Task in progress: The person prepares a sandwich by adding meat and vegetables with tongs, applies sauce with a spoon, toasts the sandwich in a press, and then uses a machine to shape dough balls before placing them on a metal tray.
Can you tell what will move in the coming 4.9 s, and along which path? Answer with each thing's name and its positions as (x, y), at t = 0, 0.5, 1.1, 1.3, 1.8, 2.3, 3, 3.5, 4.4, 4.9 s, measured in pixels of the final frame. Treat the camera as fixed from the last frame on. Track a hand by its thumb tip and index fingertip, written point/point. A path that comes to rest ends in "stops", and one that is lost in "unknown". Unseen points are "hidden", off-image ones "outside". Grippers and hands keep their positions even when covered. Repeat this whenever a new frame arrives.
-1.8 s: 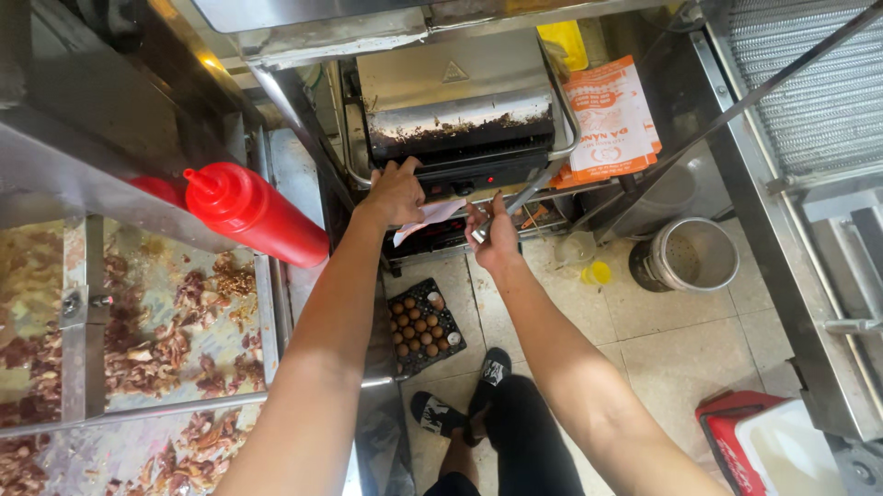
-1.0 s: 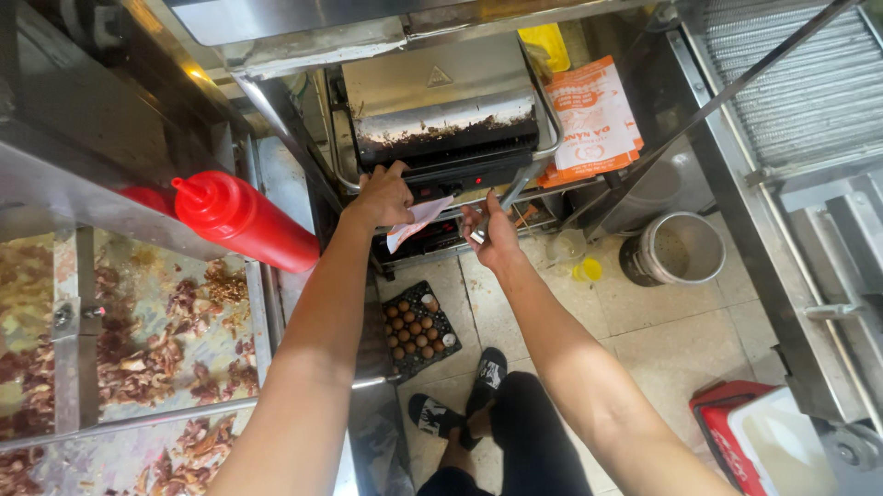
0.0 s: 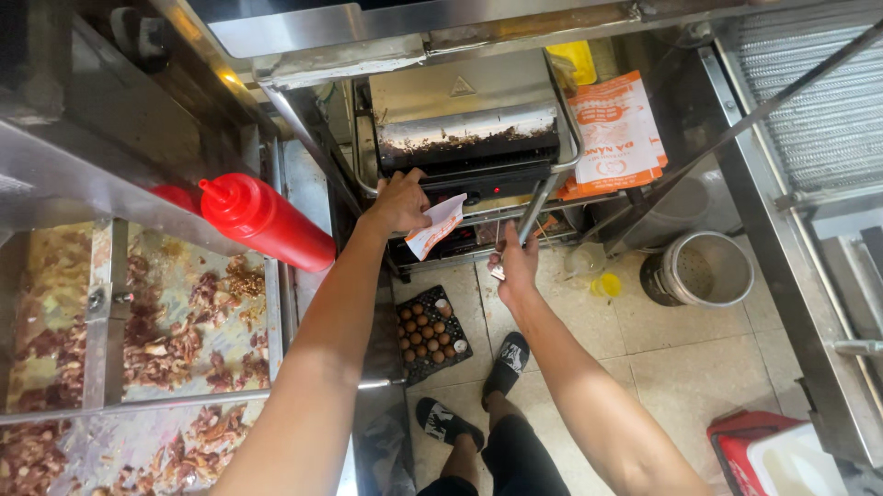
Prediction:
metal tongs: (524, 223) (513, 243) (511, 235) (509, 234) (512, 230) (511, 228) (508, 233) (506, 233) (444, 156) (621, 301)
white and orange paper sleeve: (436, 226) (431, 227) (439, 223) (443, 223) (444, 224) (438, 228) (427, 229) (429, 227) (396, 118) (432, 221)
toasted baguette sandwich: hidden hidden hidden hidden hidden hidden hidden hidden (431, 129) (578, 256)
left hand: (423, 226)/(422, 220) (421, 227)/(420, 220) (430, 225)/(426, 219) (434, 225)/(427, 216) (437, 226)/(429, 214) (434, 228)/(426, 214) (417, 224)/(418, 216) (421, 224)/(421, 217) (393, 104)/(384, 93) (427, 212)/(415, 203)
right hand: (511, 223)/(512, 229) (524, 250)/(515, 255) (528, 237)/(511, 246) (525, 232)/(508, 244) (526, 227)/(510, 234) (526, 226)/(509, 232) (522, 230)/(504, 237) (522, 239)/(506, 245) (448, 168)/(450, 162) (658, 336)/(644, 323)

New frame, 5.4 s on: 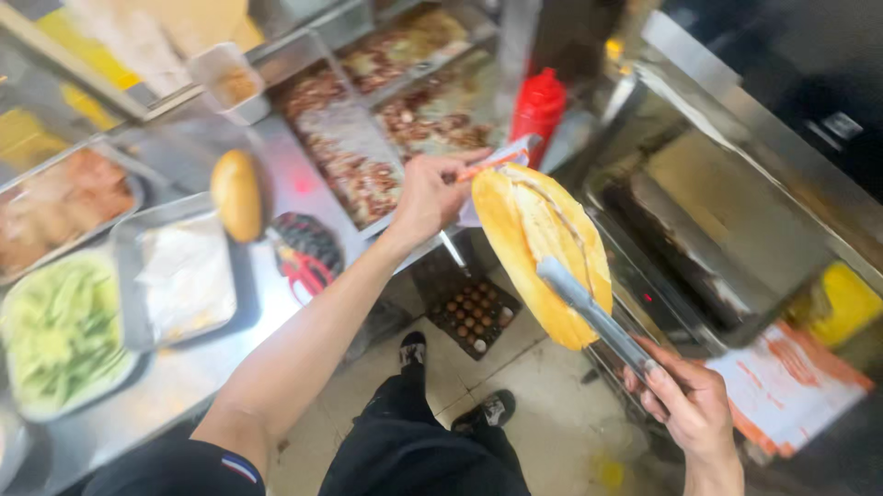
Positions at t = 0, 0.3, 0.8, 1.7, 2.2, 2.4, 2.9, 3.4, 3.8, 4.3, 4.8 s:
metal tongs: (607, 328) (481, 297) (349, 286) (358, 179) (371, 193) stops
white and orange paper sleeve: (494, 168) (294, 192) (261, 247) (244, 228) stops
toasted baguette sandwich: (542, 252) (408, 254) (303, 239) (336, 248) hidden hidden hidden hidden hidden hidden hidden
clear plastic bag: (186, 276) (186, 276) (186, 276) (186, 276) (181, 279) (184, 277) (137, 278) (115, 292) (77, 304) (59, 301) outside
left hand: (478, 180)/(462, 188) (284, 215)/(276, 184) (309, 276)/(303, 282) (151, 283)/(141, 279) (117, 273)/(119, 274) (149, 302)/(154, 300) (127, 271)/(142, 267) (105, 275)/(99, 283) (81, 281)/(103, 287) outside outside
right hand: (650, 367)/(634, 335) (526, 326)/(511, 299) (354, 294)/(360, 285) (367, 199)/(374, 173) (176, 259)/(164, 242) (173, 249)/(178, 240) (130, 259)/(138, 249) (107, 265)/(112, 252) (81, 288)/(84, 282) (147, 235)/(160, 214) (59, 144)/(38, 125)

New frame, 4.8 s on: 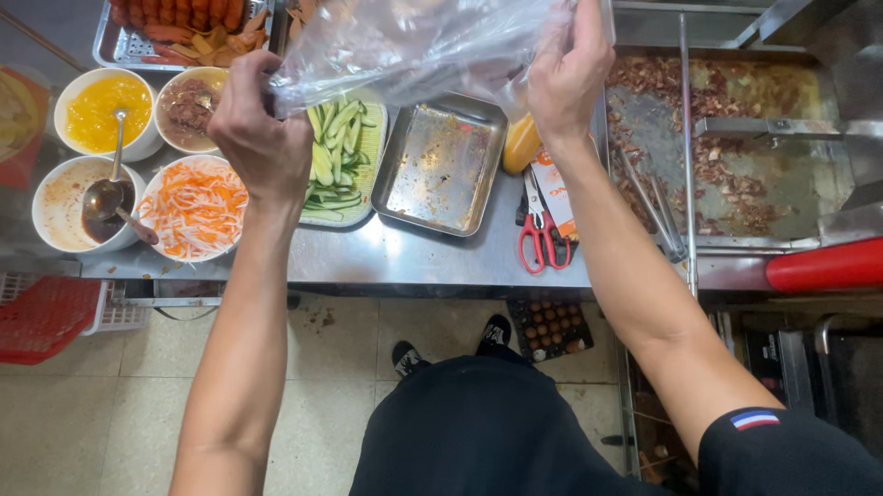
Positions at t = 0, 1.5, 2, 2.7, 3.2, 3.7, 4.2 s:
white and orange paper sleeve: (553, 193) (452, 151) (436, 153) (443, 159) stops
white and orange paper sleeve: outside outside outside outside outside outside (815, 495)
clear plastic bag: (414, 48) (427, 147) (427, 162) (438, 172) stops
left hand: (299, 86)/(297, 79) (390, 151)/(408, 177) (360, 132)/(355, 162) (798, 451)/(818, 435) outside outside (863, 436)/(815, 435)
right hand: (548, 20)/outside (471, 167)/(458, 170) (415, 184)/(413, 171) outside outside outside outside

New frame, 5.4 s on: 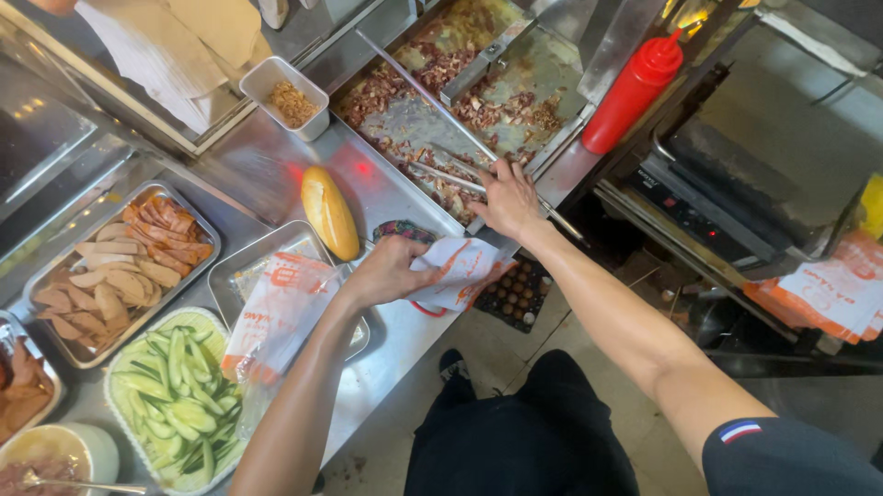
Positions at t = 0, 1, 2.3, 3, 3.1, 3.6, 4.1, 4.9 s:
metal tongs: (462, 172) (747, 252) (749, 201) (744, 350) (754, 330) (677, 214) (503, 263) (414, 230)
white and orange paper sleeve: (455, 273) (674, 224) (756, 124) (636, 216) (635, 219) (577, 168) (305, 201) (297, 224)
toasted baguette sandwich: hidden hidden (767, 185) (732, 300) (742, 282) (636, 156) (431, 261) (358, 257)
sandwich press lid: (780, 138) (780, 138) hidden (750, 175) (746, 175) (689, 158) stops
left hand: (435, 276)/(430, 266) (671, 214)/(687, 206) (759, 93)/(747, 82) (647, 209)/(636, 194) (640, 212)/(637, 197) (584, 160)/(583, 171) (348, 226)/(347, 231) (283, 242)/(276, 231)
right hand: (472, 205)/(480, 173) (760, 288)/(739, 291) (747, 212)/(743, 211) (776, 386)/(761, 374) (790, 367)/(776, 355) (739, 242)/(715, 224) (543, 294)/(534, 262) (437, 249)/(420, 238)

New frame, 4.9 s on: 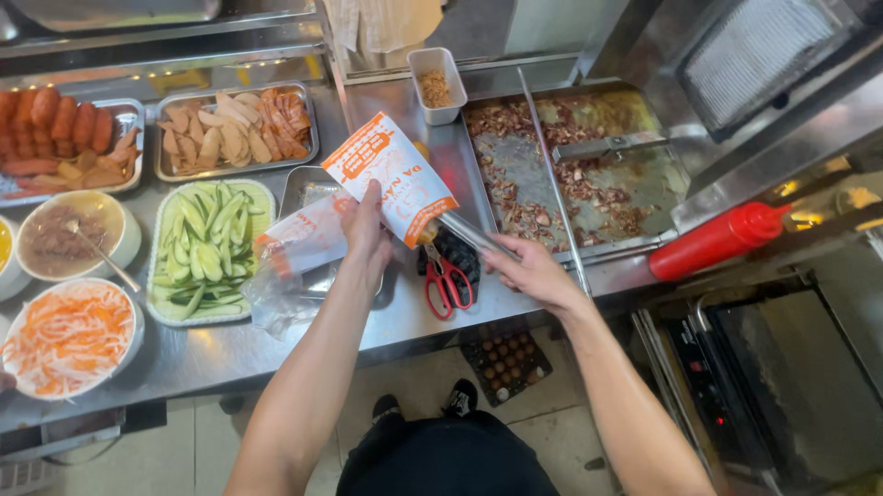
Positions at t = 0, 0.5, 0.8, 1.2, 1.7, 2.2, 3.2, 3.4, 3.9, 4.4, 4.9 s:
metal tongs: (476, 237) (521, 213) (532, 225) stops
white and orange paper sleeve: (306, 237) (306, 237) (306, 237) (306, 237) (294, 229) (317, 219) (395, 34) (410, 25) (392, 5) hidden hidden
white and orange paper sleeve: (390, 176) (428, 234) (409, 274) (332, 249) (289, 242) (309, 232) (400, 48) (413, 37) (397, 15) hidden hidden
toasted baguette sandwich: (421, 227) (451, 291) (440, 329) (324, 266) hidden hidden hidden hidden hidden hidden hidden
clear plastic bag: (297, 262) (297, 262) (297, 262) (308, 239) (294, 211) (345, 182) (395, 7) (408, 0) outside hidden hidden
left hand: (374, 181)/(372, 171) (410, 230)/(406, 222) (370, 267)/(348, 266) (267, 269)/(274, 275) (221, 187)/(214, 158) (324, 79)/(312, 25) outside outside outside unknown
right hand: (488, 258)/(478, 243) (519, 235)/(523, 219) (431, 273)/(420, 275) (353, 240)/(342, 240) (348, 267)/(344, 232) (349, 112)/(343, 49) (614, 207)/(618, 186) (602, 227)/(606, 210) (608, 248)/(610, 234) (696, 321)/(684, 310) (688, 365)/(689, 365)

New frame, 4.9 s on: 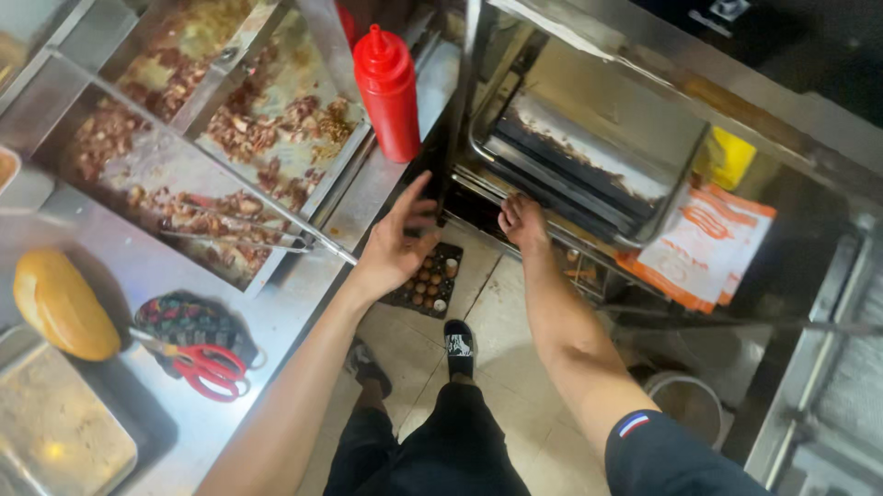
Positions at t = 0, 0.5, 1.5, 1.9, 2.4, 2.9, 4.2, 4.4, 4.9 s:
metal tongs: (237, 231) (237, 231) (209, 216) (293, 96) (215, 197) (220, 192) (187, 197) (166, 196) (265, 183)
long metal rod: (207, 158) (207, 158) (207, 158) (222, 181) (130, 217) (121, 220) (93, 215) (99, 213) (160, 196)
left hand: (427, 235)/(424, 182) (322, 260)/(314, 223) (202, 443)/(208, 409) (345, 248)/(355, 244) (209, 300)/(234, 280) (192, 309)/(219, 289) (155, 309)/(181, 279) (164, 306)/(187, 275) (293, 284)/(300, 289)
right hand: (514, 190)/(514, 190) (517, 174)/(508, 174) (245, 234)/(253, 207) (299, 126)/(314, 119) (239, 211)/(230, 181) (256, 224)/(246, 192) (219, 217)/(203, 183) (206, 217)/(186, 186) (292, 214)/(293, 179)

